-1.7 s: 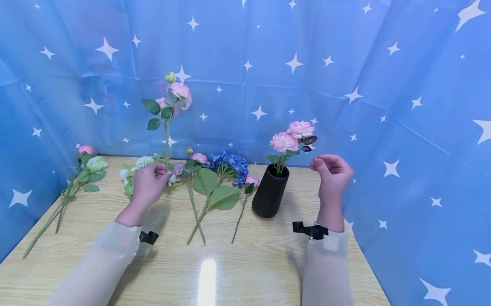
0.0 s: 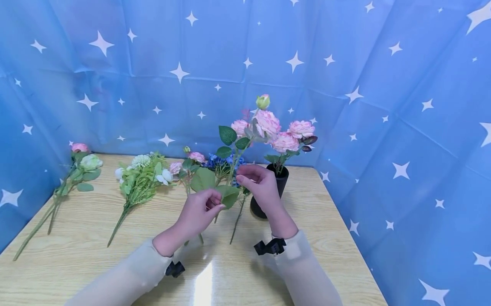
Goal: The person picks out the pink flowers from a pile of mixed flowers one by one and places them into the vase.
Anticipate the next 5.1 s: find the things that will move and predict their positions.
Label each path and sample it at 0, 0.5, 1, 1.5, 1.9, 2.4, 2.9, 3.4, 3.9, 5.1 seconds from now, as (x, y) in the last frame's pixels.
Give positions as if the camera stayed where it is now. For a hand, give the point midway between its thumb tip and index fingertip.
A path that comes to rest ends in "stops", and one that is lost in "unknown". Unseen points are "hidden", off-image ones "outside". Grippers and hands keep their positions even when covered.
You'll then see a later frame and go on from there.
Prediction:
pink peony stem with bud: (247, 139) (256, 147) (258, 149) (261, 149) (267, 147) (293, 143) (323, 143) (342, 143) (357, 146) (346, 145)
left hand: (230, 204) (234, 209) (234, 209) (234, 208) (237, 211) (239, 214) (251, 202) (266, 191) (275, 194) (274, 195)
right hand: (244, 173) (244, 175) (246, 177) (247, 176) (252, 173) (274, 166) (297, 162) (313, 162) (321, 159) (319, 158)

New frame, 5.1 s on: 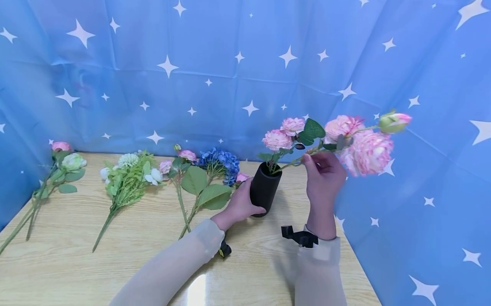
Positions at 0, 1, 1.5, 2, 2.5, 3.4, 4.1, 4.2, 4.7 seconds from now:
pink peony stem with bud: (341, 143) (300, 138) (292, 139) (293, 147) (301, 151) (284, 166) stops
right hand: (313, 156) (290, 159) (285, 163) (286, 161) (291, 165) (276, 178) (275, 180) (275, 179) (273, 176)

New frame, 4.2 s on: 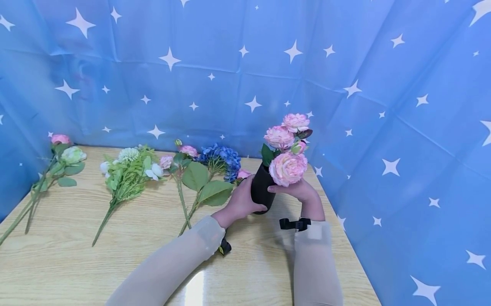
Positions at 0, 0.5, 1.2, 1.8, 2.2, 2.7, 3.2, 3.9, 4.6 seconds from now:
left hand: (269, 190) (269, 190) (269, 191) (269, 191) (269, 191) (266, 190) (257, 187) (238, 192) (225, 201)

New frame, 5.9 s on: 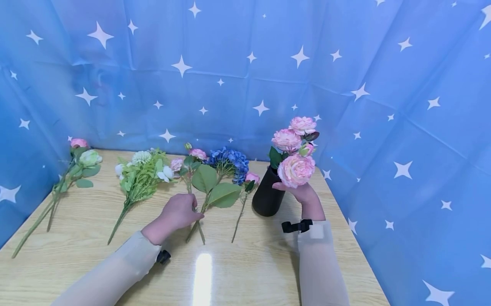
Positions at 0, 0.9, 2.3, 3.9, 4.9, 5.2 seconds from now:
pink peony stem with bud: (188, 170) (188, 170) (192, 161) (198, 129) (199, 126) (203, 129)
left hand: (204, 214) (198, 215) (182, 204) (193, 184) (196, 184) (198, 186)
right hand: (285, 176) (285, 175) (284, 177) (296, 172) (351, 151) (355, 154)

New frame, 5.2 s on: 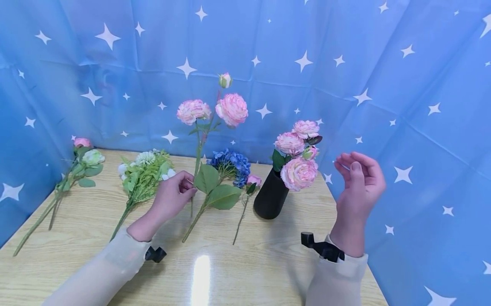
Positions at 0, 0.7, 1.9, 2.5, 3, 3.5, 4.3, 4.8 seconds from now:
pink peony stem with bud: (206, 130) (213, 133) (235, 150) (247, 156) (251, 162) (251, 162) (282, 161) (352, 163)
left hand: (201, 187) (207, 192) (223, 207) (225, 210) (225, 211) (226, 213) (229, 213) (235, 206)
right hand: (358, 157) (293, 176) (236, 182) (234, 183) (234, 185) (234, 186) (257, 180) (310, 167)

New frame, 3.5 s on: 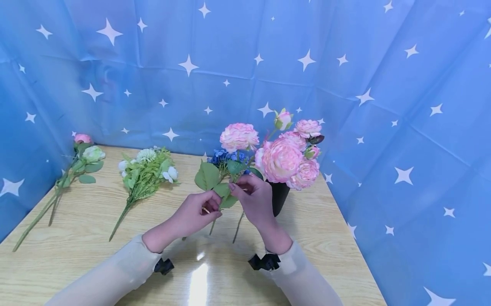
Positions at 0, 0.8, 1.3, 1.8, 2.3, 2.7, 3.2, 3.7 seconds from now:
pink peony stem with bud: (252, 161) (284, 160) (355, 163) (371, 170) (385, 172) (388, 173) (397, 172) (372, 163)
left hand: (227, 211) (230, 211) (236, 205) (255, 190) (274, 181) (279, 184) (278, 188) (280, 189)
right hand: (235, 185) (259, 179) (312, 167) (327, 167) (341, 164) (345, 163) (350, 161) (335, 162)

